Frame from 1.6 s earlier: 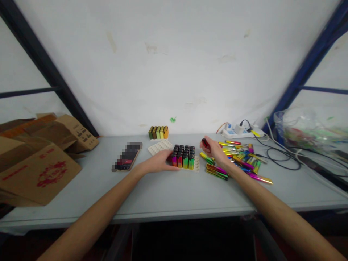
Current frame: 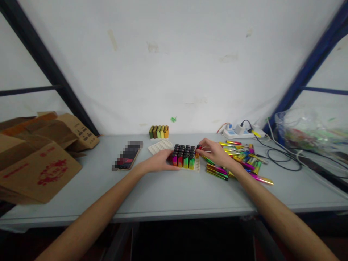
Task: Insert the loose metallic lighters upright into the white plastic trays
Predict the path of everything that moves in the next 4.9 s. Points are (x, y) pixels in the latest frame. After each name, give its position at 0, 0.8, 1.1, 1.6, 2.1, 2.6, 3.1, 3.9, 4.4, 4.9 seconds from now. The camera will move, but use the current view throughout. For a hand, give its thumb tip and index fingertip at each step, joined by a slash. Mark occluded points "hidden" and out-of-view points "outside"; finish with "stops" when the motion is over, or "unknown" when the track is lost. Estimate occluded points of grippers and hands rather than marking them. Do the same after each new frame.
green and gold metallic lighter: hidden hidden (208, 144) (204, 147) (207, 150) (207, 148) (207, 142) (213, 142) (202, 149) (199, 152)
right hand: (197, 151)/(199, 149) (197, 154)/(198, 152) (204, 147)/(203, 148) (201, 151)/(202, 150) (200, 144)/(202, 143) (204, 139)/(203, 143) (203, 139)/(201, 143) (206, 138)/(211, 148) (202, 141)/(206, 149) (198, 153)/(200, 153)

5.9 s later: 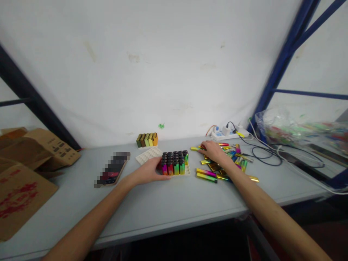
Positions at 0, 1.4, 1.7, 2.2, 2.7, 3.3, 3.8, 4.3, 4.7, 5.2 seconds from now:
green and gold metallic lighter: (197, 149) (195, 145) (199, 143) (202, 145) (200, 145) (189, 159) stops
red and gold metallic lighter: hidden hidden hidden hidden hidden hidden hidden (201, 150) (199, 143) (199, 143)
right hand: (200, 150)/(202, 148) (194, 139)/(194, 143) (197, 136)/(192, 137) (199, 140)/(203, 149) (198, 136)/(195, 148) (187, 153)/(191, 156) (185, 163)/(189, 159) (200, 150)/(199, 147) (196, 145)/(195, 145) (193, 144)/(197, 147)

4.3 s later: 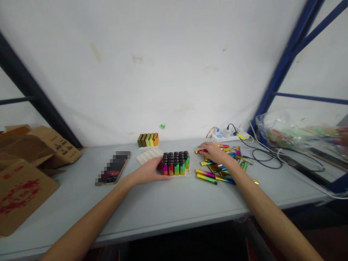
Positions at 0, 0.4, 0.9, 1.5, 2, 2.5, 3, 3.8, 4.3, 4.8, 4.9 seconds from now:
red and gold metallic lighter: (201, 152) (199, 144) (199, 144) (201, 145) (200, 150) (197, 152) (189, 163) stops
gold metallic lighter: hidden hidden hidden hidden hidden hidden hidden hidden (214, 145) (204, 144) (201, 142)
right hand: (201, 151)/(199, 148) (196, 146)/(196, 146) (194, 144)/(197, 148) (198, 137)/(200, 150) (197, 144)/(200, 153) (193, 145)/(197, 151) (186, 164)/(192, 161) (186, 168)/(192, 167) (211, 146)/(210, 144) (204, 146)/(202, 144) (200, 144)/(199, 142)

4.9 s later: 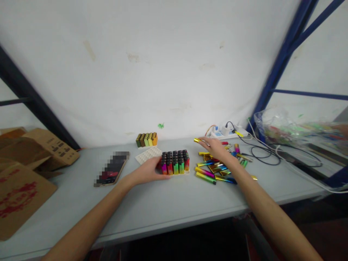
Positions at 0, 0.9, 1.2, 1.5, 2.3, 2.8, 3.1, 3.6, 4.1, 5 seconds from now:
white plastic tray filled with rainbow lighters: (175, 165) (175, 165) (175, 165) (175, 165) (175, 165) (175, 165) (175, 162) (180, 151) (180, 148) (180, 142)
white slotted plastic tray: (148, 155) (148, 155) (148, 155) (148, 155) (148, 155) (148, 155) (148, 155) (148, 155) (148, 155) (167, 168)
gold metallic lighter: (200, 141) (193, 148) (193, 152) (192, 150) (182, 167) (185, 166) (196, 144) stops
left hand: (171, 177)/(166, 166) (171, 177)/(167, 165) (170, 177)/(167, 164) (170, 177)/(167, 164) (170, 178)/(168, 163) (171, 176)/(168, 164) (172, 173)/(166, 164) (177, 161)/(171, 157) unknown
right hand: (199, 143)/(197, 141) (194, 140)/(195, 153) (193, 145)/(197, 155) (192, 140)/(193, 154) (184, 162)/(189, 161) (188, 167)/(191, 163) (186, 165)/(183, 155) (196, 145)/(195, 138) (206, 142)/(205, 139) (199, 151)/(197, 150)

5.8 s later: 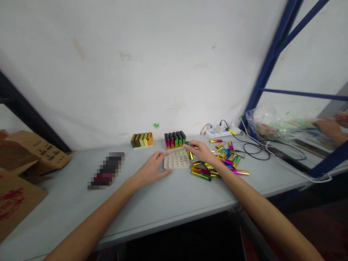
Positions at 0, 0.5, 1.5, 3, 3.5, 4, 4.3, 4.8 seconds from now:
green and gold metallic lighter: (190, 152) (188, 147) (182, 152) (164, 154) stops
gold metallic lighter: hidden hidden hidden hidden (205, 152) (197, 144) (189, 153) (186, 151)
right hand: (184, 146)/(193, 152) (183, 146)/(188, 152) (179, 150)/(181, 153) (186, 150)/(185, 150) (207, 154)/(208, 153) (194, 143)/(195, 142) (185, 144)/(187, 151) (182, 148)/(188, 156)

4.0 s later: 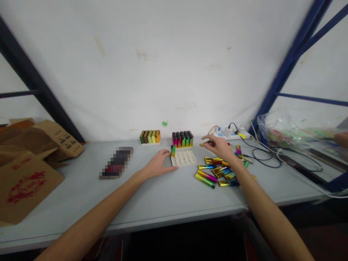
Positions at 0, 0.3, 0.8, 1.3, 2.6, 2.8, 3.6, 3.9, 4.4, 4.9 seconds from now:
gold metallic lighter: (206, 144) (197, 152) (194, 150) (190, 150) (174, 154) stops
gold and silver metallic lighter: hidden hidden hidden hidden hidden hidden (207, 140) (197, 139) (186, 146) (186, 147)
right hand: (202, 143)/(203, 142) (194, 143)/(194, 150) (189, 147)/(195, 156) (187, 147)/(188, 151) (187, 152)/(188, 153) (206, 150)/(207, 150) (206, 139)/(205, 139) (194, 136)/(196, 142) (183, 142)/(190, 152) (182, 145)/(185, 151)

